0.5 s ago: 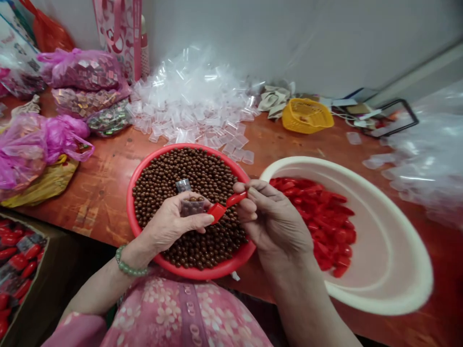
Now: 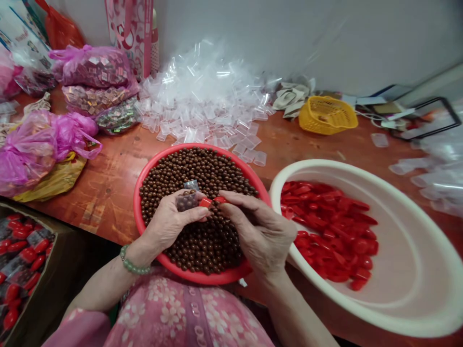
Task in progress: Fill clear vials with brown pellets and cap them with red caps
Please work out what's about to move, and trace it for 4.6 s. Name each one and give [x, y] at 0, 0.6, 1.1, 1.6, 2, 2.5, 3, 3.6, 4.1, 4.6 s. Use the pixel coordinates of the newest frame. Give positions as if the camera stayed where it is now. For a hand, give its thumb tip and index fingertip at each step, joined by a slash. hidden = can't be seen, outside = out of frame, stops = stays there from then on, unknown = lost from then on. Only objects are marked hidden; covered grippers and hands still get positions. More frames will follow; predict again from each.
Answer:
clear vial of brown pellets: [187, 201] [188, 198] [192, 204] [190, 202] [189, 204] [186, 203] [188, 205] [194, 215] [196, 220] [197, 210]
red flip cap: [211, 201] [208, 199] [197, 192] [215, 195] [204, 195] [200, 193] [191, 192] [198, 204] [199, 211] [201, 203]
left hand: [213, 211]/[205, 201] [217, 197]/[207, 195] [219, 211]/[214, 225] [215, 208]/[208, 220] [217, 210]/[210, 222] [211, 212]/[205, 219] [216, 217]/[206, 223] [225, 230]/[211, 235] [223, 235]/[200, 239] [233, 229]/[208, 229]
right hand: [223, 206]/[224, 197] [208, 209]/[211, 194] [206, 194]/[194, 186] [217, 198]/[207, 190] [206, 197]/[195, 192] [205, 195]/[194, 191] [196, 194]/[187, 189] [203, 206]/[200, 202] [204, 219]/[199, 214] [193, 223]/[194, 196]

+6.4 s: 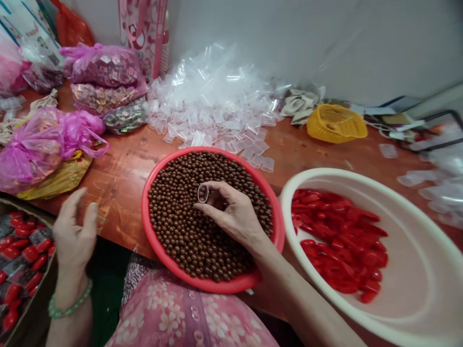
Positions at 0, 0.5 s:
clear vial of brown pellets: [205, 195] [217, 201]
right hand: [199, 203]/[204, 189] [211, 211]/[203, 192]

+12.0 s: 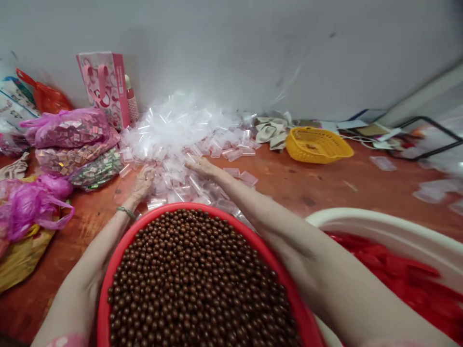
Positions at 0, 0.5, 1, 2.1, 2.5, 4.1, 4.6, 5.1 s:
clear plastic vial: hidden [137, 180] [166, 263] hidden hidden [204, 317] [204, 333] outside
left hand: [156, 174]/[157, 170] [149, 182]/[149, 182] [173, 281]/[183, 254] unknown

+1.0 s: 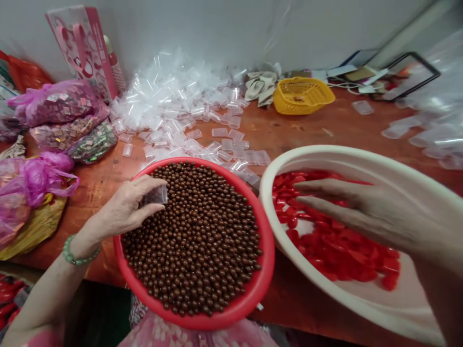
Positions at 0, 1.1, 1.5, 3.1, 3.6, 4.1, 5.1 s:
clear plastic vial: [156, 195] hidden hidden [185, 220] [184, 227] [173, 232] [160, 232]
red flip cap: hidden hidden hidden hidden [292, 214] [207, 227] [183, 229]
right hand: [294, 199]/[282, 194] [218, 224]/[207, 219] [304, 211]/[310, 204] unknown

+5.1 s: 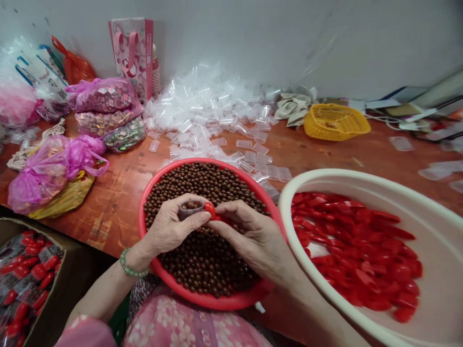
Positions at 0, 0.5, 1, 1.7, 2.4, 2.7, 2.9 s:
clear plastic vial: [191, 209] [194, 213] [194, 220] stops
red flip cap: [211, 211] [238, 203] [220, 216] [233, 212] [196, 213] [203, 210] [194, 216]
left hand: [215, 215]/[212, 211] [218, 218]/[215, 208] [230, 230]/[216, 220] [221, 242]/[217, 239] [222, 238]/[210, 238] [219, 238]/[215, 236] [215, 238]/[206, 241]
right hand: [210, 223]/[209, 211] [232, 203]/[238, 185] [222, 220]/[216, 202] [231, 218]/[224, 195] [201, 220]/[193, 209] [209, 213]/[199, 205] [205, 222]/[187, 217]

